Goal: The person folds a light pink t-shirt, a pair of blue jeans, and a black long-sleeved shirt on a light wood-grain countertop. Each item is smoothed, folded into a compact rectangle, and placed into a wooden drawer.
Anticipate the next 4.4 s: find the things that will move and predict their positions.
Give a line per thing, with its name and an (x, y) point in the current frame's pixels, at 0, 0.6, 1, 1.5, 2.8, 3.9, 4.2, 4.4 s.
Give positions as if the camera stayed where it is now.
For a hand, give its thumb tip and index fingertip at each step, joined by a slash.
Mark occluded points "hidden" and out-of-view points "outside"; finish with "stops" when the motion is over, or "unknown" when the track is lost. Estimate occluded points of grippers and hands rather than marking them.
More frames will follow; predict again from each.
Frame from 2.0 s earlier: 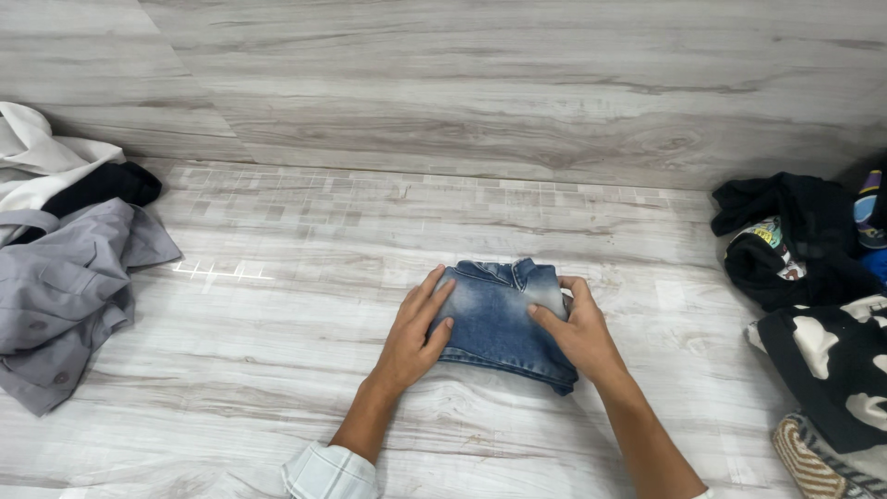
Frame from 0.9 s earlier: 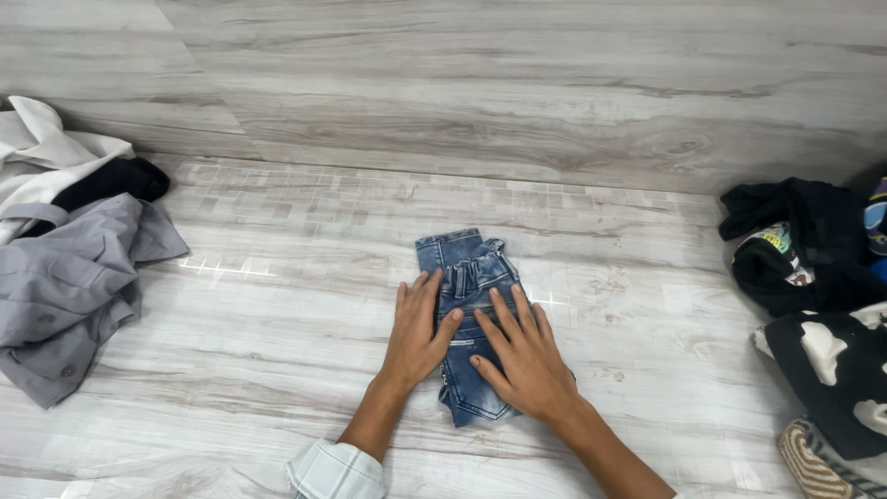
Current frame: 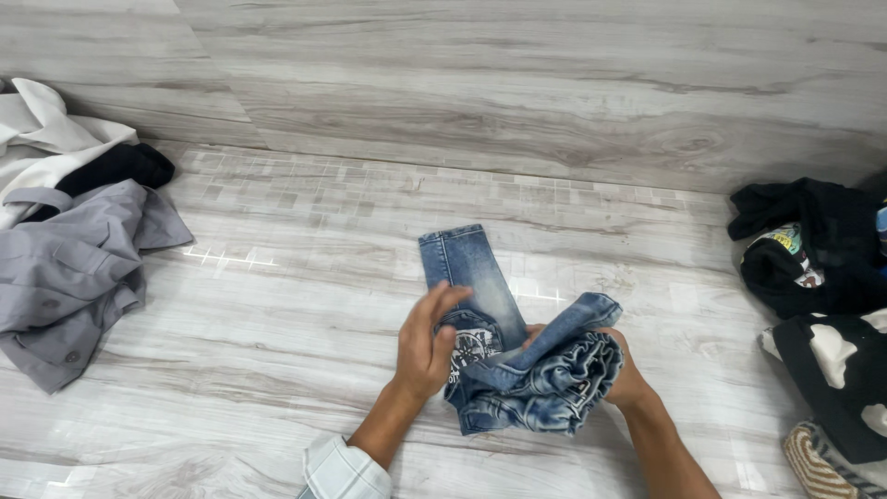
blue denim jeans: (520, 360) (557, 400) (564, 401) (557, 376) (553, 392) (555, 336) (552, 333) (558, 330)
left hand: (455, 324)/(446, 284) (462, 304)/(450, 293) (444, 292)/(425, 262) (506, 333)/(517, 303) (523, 343)/(555, 333) (551, 295)/(543, 278) (547, 293)/(542, 272) (542, 291)/(539, 269)
right hand: (560, 392)/(544, 340) (631, 408)/(617, 380) (647, 407)/(628, 371) (584, 400)/(588, 308) (541, 431)/(565, 375) (564, 325)/(586, 288) (565, 321)/(592, 283) (571, 331)/(605, 295)

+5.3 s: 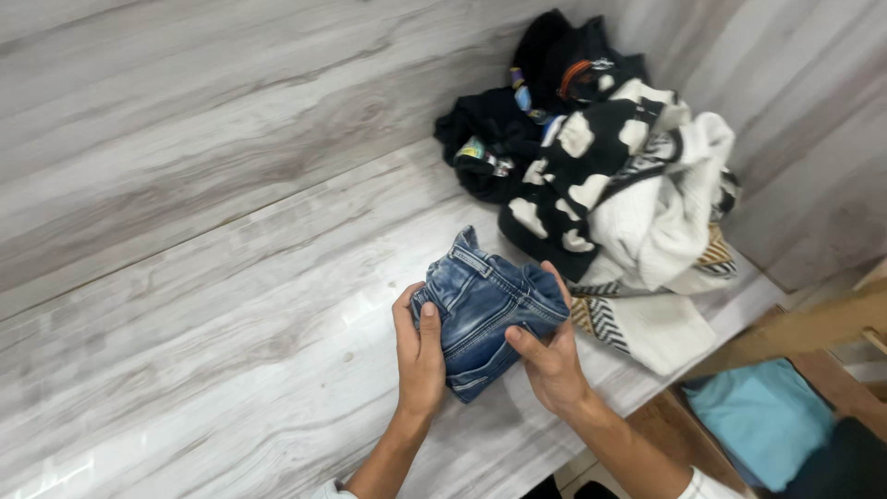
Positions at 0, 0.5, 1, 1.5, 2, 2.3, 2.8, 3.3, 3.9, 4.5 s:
blue denim jeans: (485, 316) (694, 390) (826, 422) (798, 317) (793, 321) (793, 321) hidden hidden hidden hidden
black shirt: (488, 122) (488, 122) (488, 122) (488, 122) (488, 122) (488, 122) (488, 122) (477, 107) (303, 329) (276, 298)
left hand: (428, 302)/(430, 283) (662, 378)/(634, 329) (741, 454)/(728, 415) (744, 411)/(743, 399) (715, 367)/(733, 368) (591, 271)/(608, 264) (414, 290)/(428, 281) (420, 292)/(431, 286) (225, 365)/(271, 320) (133, 374)/(171, 331)
right hand: (513, 330)/(544, 267) (722, 418)/(713, 384) (808, 423)/(853, 436) (833, 329)/(870, 338) (796, 353)/(805, 350) (745, 418)/(747, 418) (566, 83)/(563, 78) (475, 89)/(472, 74) (309, 244)/(305, 248) (373, 249)/(366, 245)

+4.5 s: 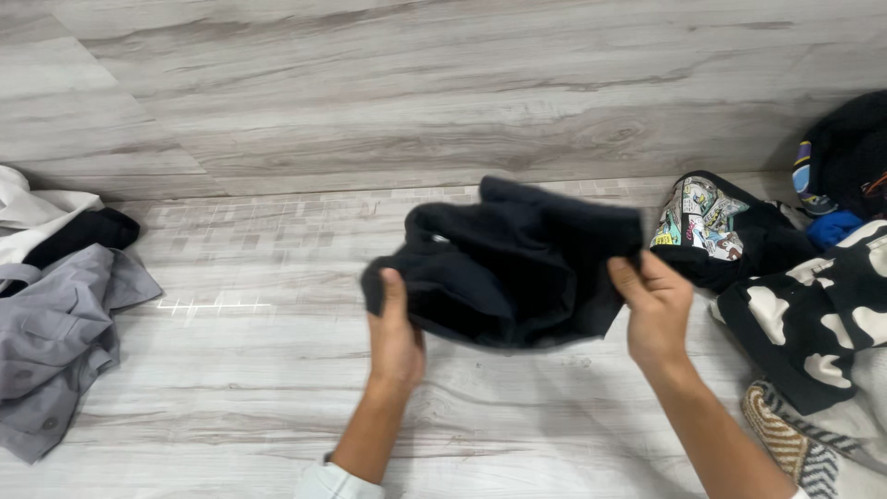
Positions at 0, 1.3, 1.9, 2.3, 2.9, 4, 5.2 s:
black shirt: (502, 270) (483, 345) (511, 392) (547, 338) (485, 167) (387, 456) (486, 326)
left hand: (385, 280)/(407, 258) (316, 379)/(319, 357) (483, 334)/(479, 269) (466, 219)/(464, 210) (222, 84)/(253, 49) (164, 430)/(175, 422) (394, 289)/(370, 260)
right hand: (604, 264)/(595, 257) (638, 303)/(627, 300) (634, 388)/(626, 392) (695, 276)/(692, 258) (746, 153)/(735, 131) (778, 232)/(770, 227) (561, 313)/(577, 271)

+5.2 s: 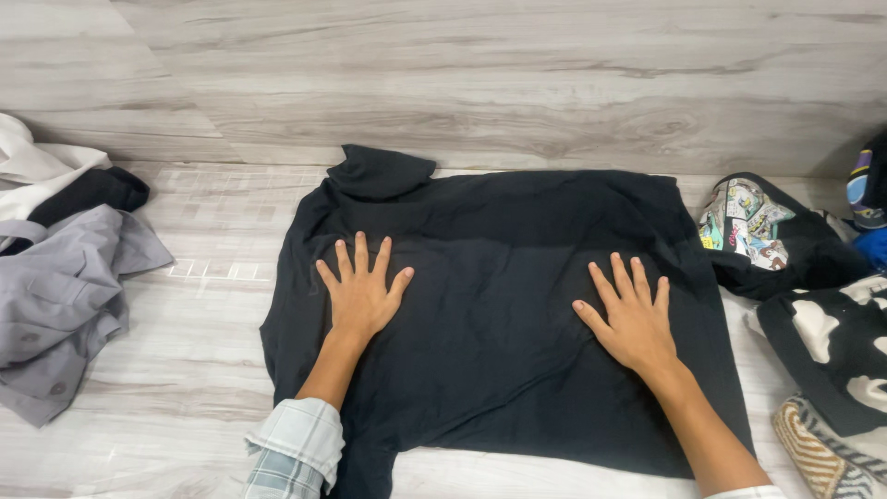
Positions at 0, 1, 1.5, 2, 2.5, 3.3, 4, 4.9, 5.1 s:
black shirt: (499, 316) (499, 329) (490, 332) (487, 321) (485, 310) (488, 317) (482, 322) (488, 320) (487, 310)
left hand: (408, 273)/(383, 241) (397, 312)/(361, 278) (406, 236)/(389, 206) (401, 215)/(382, 195) (463, 287)/(433, 246) (456, 281)/(433, 244) (351, 271)/(309, 244) (283, 473)/(271, 457) (254, 443)/(251, 444)
right hand: (577, 308)/(595, 266) (585, 339)/(599, 293) (588, 249)/(606, 216) (594, 243)/(613, 211) (564, 258)/(578, 233) (635, 329)/(658, 290) (621, 366)/(644, 322) (706, 473)/(707, 454) (720, 455)/(722, 448)

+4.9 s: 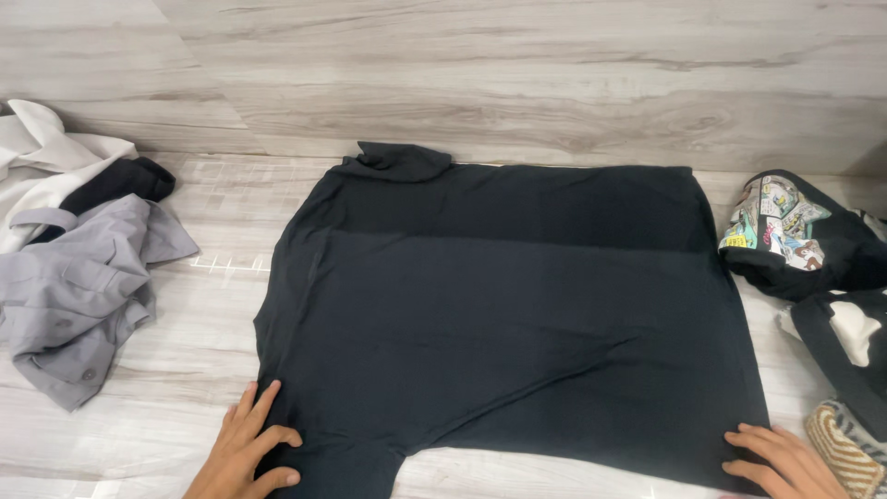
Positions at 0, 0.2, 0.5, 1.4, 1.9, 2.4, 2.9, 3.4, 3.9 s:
black shirt: (506, 312) (505, 302) (516, 309) (505, 296) (503, 297) (494, 298) (494, 299) (494, 298) (501, 299)
left hand: (302, 454)/(291, 438) (275, 424)/(272, 425) (269, 336)/(267, 333) (327, 287)/(318, 268) (267, 287)/(274, 276) (284, 301)/(282, 276) (308, 305)/(298, 292) (307, 335)/(303, 319) (315, 345)/(302, 342)
right hand: (726, 474)/(727, 455) (740, 456)/(743, 450) (786, 371)/(786, 364) (644, 320)/(663, 286) (428, 352)/(424, 337) (326, 357)/(328, 345) (416, 269)/(405, 260) (467, 334)/(460, 328) (443, 365)/(445, 362)

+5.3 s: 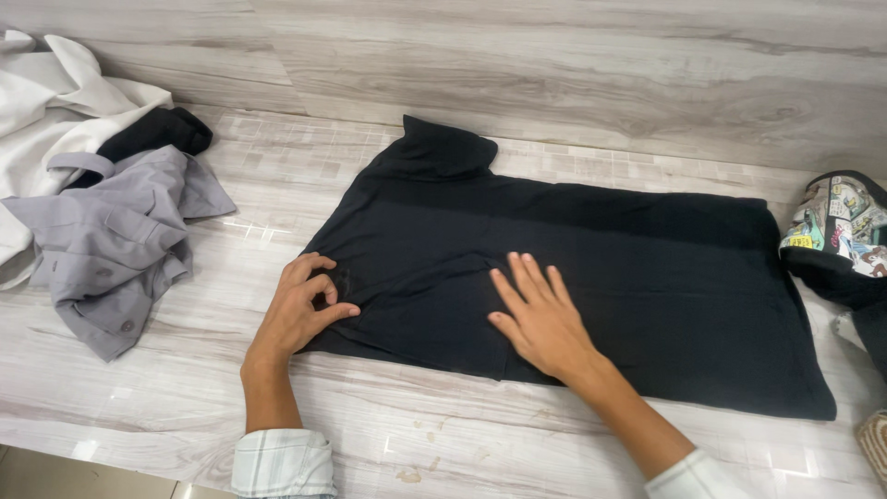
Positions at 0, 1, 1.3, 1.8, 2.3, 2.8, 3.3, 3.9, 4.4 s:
black shirt: (547, 284) (548, 308) (543, 311) (547, 306) (539, 307) (533, 312) (553, 314) (544, 351) (522, 322)
left hand: (359, 314)/(332, 311) (430, 320)/(404, 272) (426, 298)/(414, 274) (455, 270)/(443, 260) (449, 191)/(438, 171) (429, 180)/(409, 161) (386, 202)/(385, 195) (362, 341)/(360, 345) (453, 298)/(437, 255)
right hand: (495, 319)/(502, 274) (695, 346)/(725, 309) (737, 339)/(741, 319) (743, 317)/(748, 307) (709, 241)/(717, 209) (723, 232)/(728, 220) (774, 261)/(778, 253) (770, 434)/(785, 408) (611, 342)/(630, 295)

